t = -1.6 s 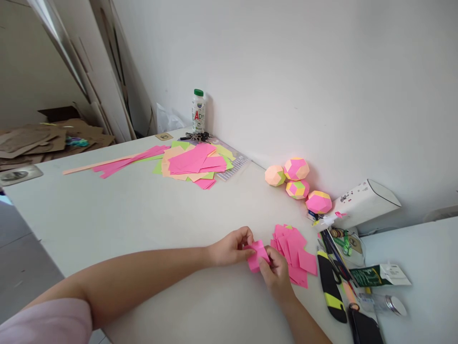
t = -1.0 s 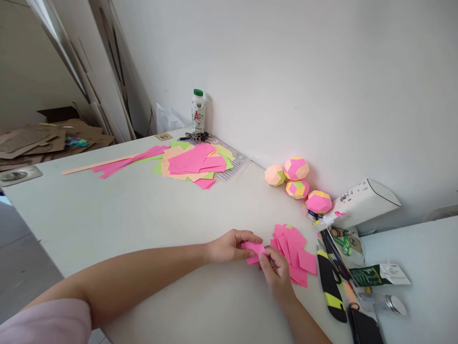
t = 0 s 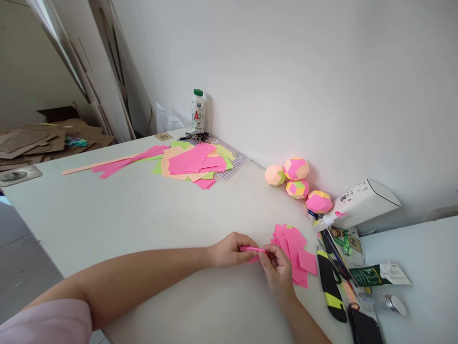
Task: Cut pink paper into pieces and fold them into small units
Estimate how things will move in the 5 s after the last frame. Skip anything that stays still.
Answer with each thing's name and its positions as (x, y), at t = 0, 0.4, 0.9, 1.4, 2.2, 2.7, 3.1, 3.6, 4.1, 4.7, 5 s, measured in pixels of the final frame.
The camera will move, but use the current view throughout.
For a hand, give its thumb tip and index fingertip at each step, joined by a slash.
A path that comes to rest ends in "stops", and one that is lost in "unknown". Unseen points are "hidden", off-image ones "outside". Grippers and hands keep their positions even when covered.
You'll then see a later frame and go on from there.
left hand: (260, 254)/(258, 262) (257, 254)/(257, 261) (259, 255)/(258, 263) (258, 255)/(258, 261) (258, 254)/(258, 244) (257, 252)/(257, 245) (258, 251)/(255, 250) (257, 249)/(253, 251) (254, 248)/(250, 248) (251, 238)/(249, 239) (256, 252)/(253, 252)

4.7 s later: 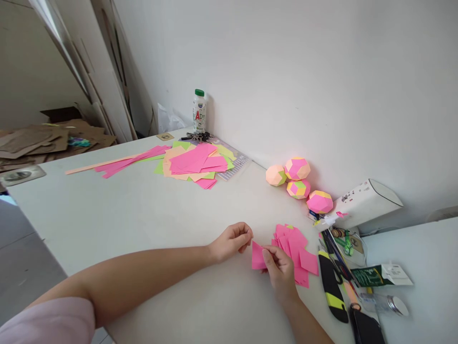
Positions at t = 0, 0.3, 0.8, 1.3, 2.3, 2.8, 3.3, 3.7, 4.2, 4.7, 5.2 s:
small folded pink paper: (258, 256) (256, 258) (255, 258) (254, 254) (260, 256) (255, 260) (258, 253) (254, 251) (253, 246) stops
left hand: (253, 238)/(250, 239) (258, 252)/(254, 252) (253, 253)/(248, 252) (253, 248)/(248, 247) (256, 246)/(253, 243) (257, 254)/(252, 255) (258, 239)/(252, 242) (259, 237)/(255, 236) (258, 239)/(248, 234) (258, 242)/(254, 238) (258, 251)/(261, 244)
right hand: (264, 250)/(258, 250) (262, 252)/(256, 252) (264, 255)/(260, 262) (263, 252)/(261, 257) (268, 254)/(269, 262) (263, 255)/(263, 262) (271, 249)/(267, 251) (262, 251)/(264, 253) (258, 254)/(257, 255) (259, 252)/(261, 245) (259, 252)/(258, 258)

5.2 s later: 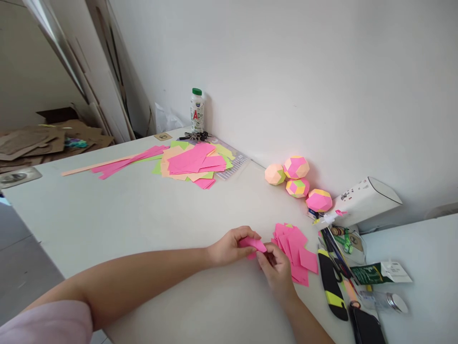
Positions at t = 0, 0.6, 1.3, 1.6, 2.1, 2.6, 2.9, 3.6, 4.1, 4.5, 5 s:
left hand: (258, 250)/(260, 243) (257, 249)/(261, 244) (257, 250)/(256, 255) (256, 251)/(255, 255) (257, 252)/(255, 254) (257, 251)/(254, 255) (257, 251)/(252, 255) (258, 251)/(250, 255) stops
right hand: (258, 251)/(258, 257) (262, 251)/(262, 258) (263, 249)/(261, 249) (263, 249)/(261, 250) (264, 250)/(263, 252) (266, 248)/(264, 253) (267, 248)/(266, 249) (267, 249)/(265, 251) (266, 249)/(265, 248) stops

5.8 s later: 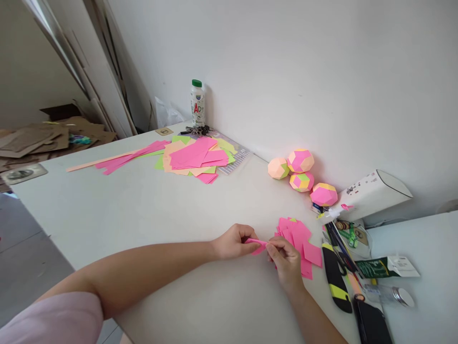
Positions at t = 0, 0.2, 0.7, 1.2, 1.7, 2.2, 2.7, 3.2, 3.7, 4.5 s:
left hand: (260, 246)/(252, 250) (260, 246)/(252, 250) (260, 247)/(254, 249) (259, 247)/(253, 249) (260, 243)/(252, 247) (264, 242)/(260, 247) (262, 244)/(263, 249) (262, 240)/(260, 245) (261, 240)/(258, 243) (259, 238)/(250, 241)
right hand: (269, 245)/(268, 251) (269, 244)/(268, 251) (270, 243)/(270, 249) (279, 239)/(271, 244) (274, 240)/(269, 244) (266, 245)/(261, 241) (265, 245)/(261, 243) (265, 245)/(261, 244) (266, 244)/(261, 245) (266, 245)/(262, 248)

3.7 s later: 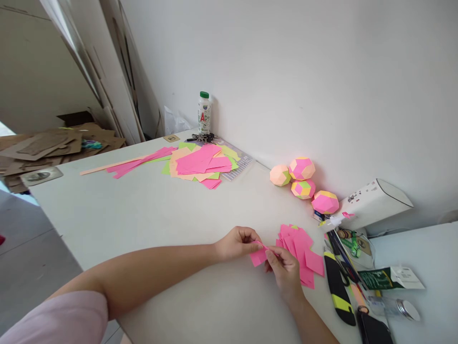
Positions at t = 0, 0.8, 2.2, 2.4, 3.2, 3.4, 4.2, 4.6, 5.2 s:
small folded pink paper: (259, 254) (258, 256) (255, 262) (257, 260) (257, 259) (260, 255) (261, 252) (261, 257) (263, 244)
left hand: (263, 246)/(259, 249) (260, 244)/(252, 247) (259, 258)/(254, 255) (257, 255)/(252, 251) (260, 253)/(254, 251) (261, 243)/(254, 244) (263, 241)/(255, 239) (264, 256)/(266, 243) (264, 253)/(264, 235)
right hand: (267, 251)/(262, 252) (268, 251)/(263, 255) (265, 256)/(265, 262) (271, 255)/(272, 262) (269, 252)/(268, 260) (274, 249)/(272, 256) (269, 249)/(269, 244) (266, 250)/(264, 243) (267, 249)/(264, 254)

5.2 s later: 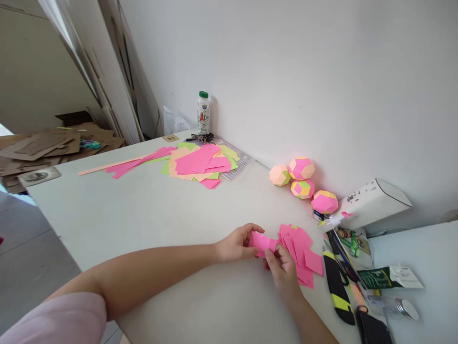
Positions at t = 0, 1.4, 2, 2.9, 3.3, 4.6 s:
left hand: (263, 253)/(263, 235) (262, 253)/(266, 245) (266, 250)/(269, 256) (263, 251)/(264, 258) stops
right hand: (266, 249)/(264, 253) (266, 250)/(264, 256) (268, 249)/(269, 244) (271, 249)/(268, 250) (272, 250)/(270, 251) (278, 248)/(271, 248)

